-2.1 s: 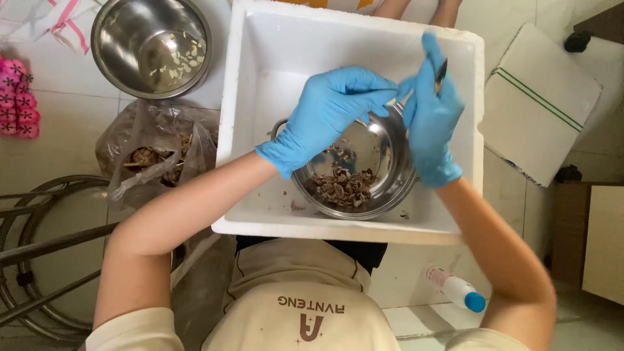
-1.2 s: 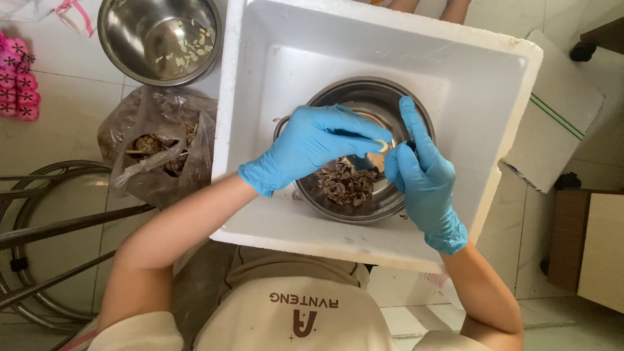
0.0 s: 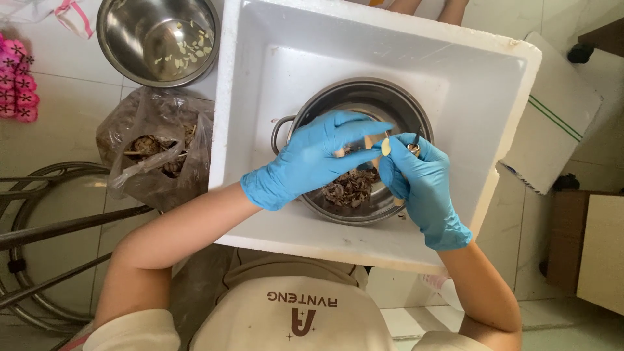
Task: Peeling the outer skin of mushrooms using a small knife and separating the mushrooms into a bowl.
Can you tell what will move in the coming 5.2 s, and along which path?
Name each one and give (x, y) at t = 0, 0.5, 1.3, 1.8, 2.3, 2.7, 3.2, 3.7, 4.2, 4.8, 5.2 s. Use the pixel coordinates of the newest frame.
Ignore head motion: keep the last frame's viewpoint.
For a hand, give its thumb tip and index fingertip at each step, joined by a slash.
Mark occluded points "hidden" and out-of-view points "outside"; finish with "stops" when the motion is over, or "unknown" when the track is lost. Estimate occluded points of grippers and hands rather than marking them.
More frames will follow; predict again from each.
small knife: (414, 147) (416, 162) (449, 136) (473, 91) (434, 126) (434, 128) (438, 129) (551, 143) (486, 137) (429, 140) (416, 142)
pale peeled clove: (386, 146) (370, 138) (429, 113) (448, 75) (409, 114) (407, 117) (412, 117) (551, 112) (469, 112) (401, 131) (387, 129)
steel bowl with pale slices: (159, 36) (159, 36) (159, 36) (159, 36) (159, 36) (165, 23) (99, 9) (158, 30) (353, 149) (352, 155) (352, 155)
white foam box: (369, 136) (369, 136) (369, 136) (358, 129) (352, 132) stops
left hand: (372, 150)/(382, 128) (363, 127)/(367, 119) (375, 125)/(374, 105) (222, 165)/(227, 98) (182, 82)/(184, 76) (155, 56)/(146, 65) (51, 34)/(51, 24) (55, 25)/(62, 41) (293, 143)/(293, 130) (405, 149)/(417, 112) (376, 129)/(381, 112)
right hand: (393, 146)/(383, 150) (388, 148)/(393, 148) (430, 109)/(425, 125) (443, 79)/(434, 76) (405, 119)/(396, 113) (404, 123)/(395, 115) (406, 123)/(398, 114) (540, 117)/(531, 104) (456, 111)/(456, 113) (396, 140)/(388, 134) (394, 134)/(384, 136)

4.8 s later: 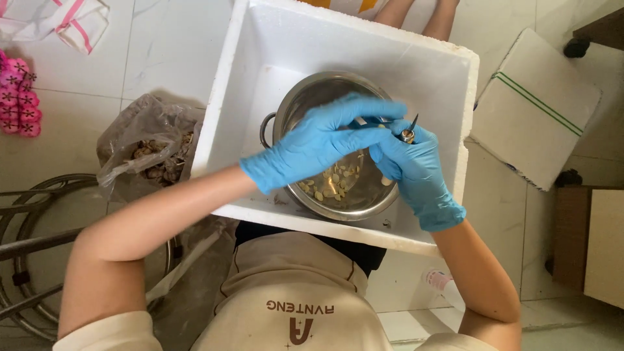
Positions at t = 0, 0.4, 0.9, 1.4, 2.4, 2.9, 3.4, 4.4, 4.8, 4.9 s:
small knife: (409, 134) (397, 136) (381, 131) (364, 142) (364, 142) (378, 132) (395, 145) (372, 143) stops
pale peeled clove: (382, 127) (369, 124) (351, 119) (356, 124) (356, 128) (357, 119) (369, 132) (361, 132) stops
left hand: (383, 134)/(392, 102) (358, 122)/(362, 108) (345, 109)/(354, 93) (349, 114)/(353, 102) (353, 120)/(355, 108) (349, 114)/(352, 99) (358, 127)/(361, 116) (350, 120)/(358, 140) (349, 122)/(362, 136) (349, 122)/(363, 135)
right hand: (378, 135)/(371, 130) (376, 130)/(368, 132) (378, 133)/(379, 112) (366, 139)/(367, 113) (367, 141)/(368, 121) (376, 136)/(383, 102) (369, 135)/(380, 122) (371, 146)/(374, 114) (367, 149)/(375, 118) (368, 151)/(376, 122)

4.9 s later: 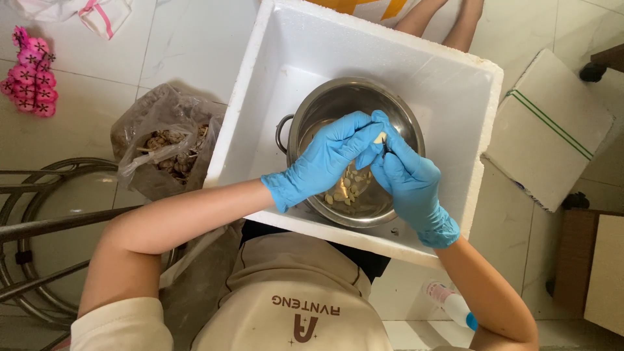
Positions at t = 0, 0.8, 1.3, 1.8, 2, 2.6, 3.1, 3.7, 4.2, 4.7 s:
right hand: (383, 158)/(394, 130) (385, 158)/(381, 137) (387, 161)/(381, 136) (386, 159)/(383, 136) (386, 156)/(385, 130) (383, 161)/(382, 135) (386, 159)/(382, 133) (374, 161)/(384, 137) (387, 159)/(383, 133) (390, 149)/(378, 130)

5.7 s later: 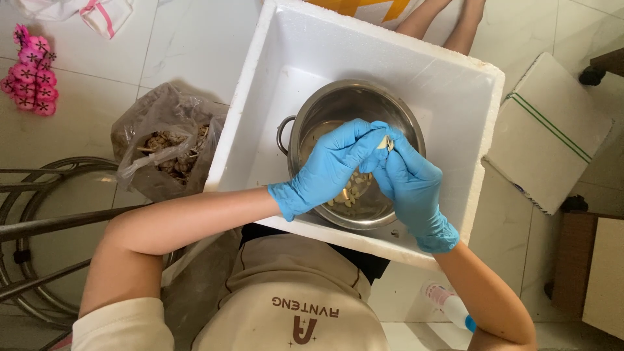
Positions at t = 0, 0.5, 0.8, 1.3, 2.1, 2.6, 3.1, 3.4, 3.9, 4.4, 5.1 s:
left hand: (363, 133)/(386, 139) (374, 135)/(384, 146) (373, 134)/(384, 146) (372, 139)/(387, 144) (376, 130)/(383, 144) (375, 131)/(382, 144) (372, 131)/(382, 146) (374, 132)/(385, 148) (374, 131)/(385, 141) (376, 139)/(387, 144) (375, 136)/(382, 145)
right hand: (388, 158)/(388, 132) (383, 165)/(394, 138) (385, 166)/(388, 139) (382, 165)/(390, 139) (381, 165)/(391, 136) (378, 166)/(392, 138) (383, 163)/(391, 138) (393, 154)/(386, 133) (378, 164)/(390, 136) (386, 160)/(388, 132) (386, 164)/(389, 137)

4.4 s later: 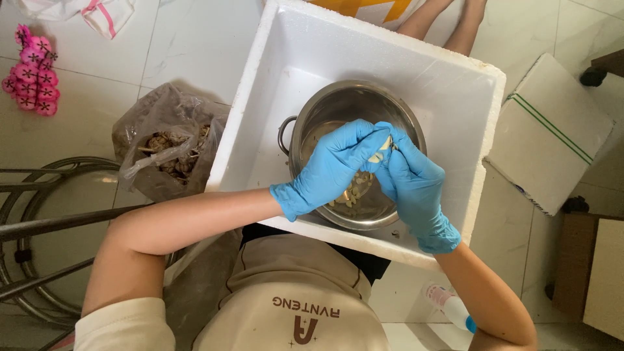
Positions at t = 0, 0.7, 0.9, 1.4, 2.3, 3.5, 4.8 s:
left hand: (378, 139)/(389, 144) (378, 136)/(384, 146) (376, 137)/(389, 143) (379, 137)/(391, 141) (380, 127)/(386, 144) (380, 125)/(390, 136) (380, 134)/(396, 131)
right hand: (388, 160)/(390, 132) (387, 164)/(390, 137) (386, 163)/(391, 136) (386, 159)/(392, 131) (380, 159)/(391, 132) (381, 151)/(392, 121) (373, 153)/(393, 118)

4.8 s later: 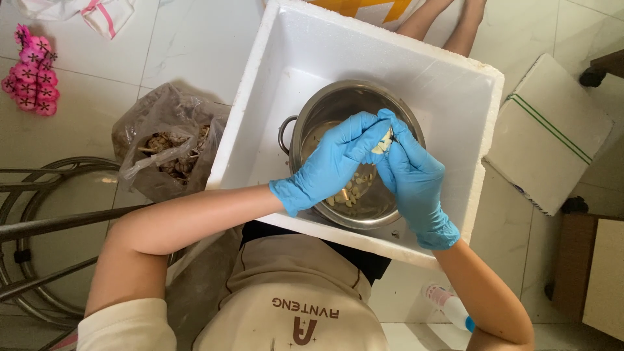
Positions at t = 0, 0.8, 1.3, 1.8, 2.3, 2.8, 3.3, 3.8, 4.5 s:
right hand: (372, 153)/(392, 118) (388, 154)/(389, 117) (384, 153)/(393, 124) (385, 153)/(389, 119) (389, 139)/(398, 105) (386, 153)/(387, 124) (385, 156)/(388, 129) (384, 157)/(392, 129) (383, 148)/(386, 117)

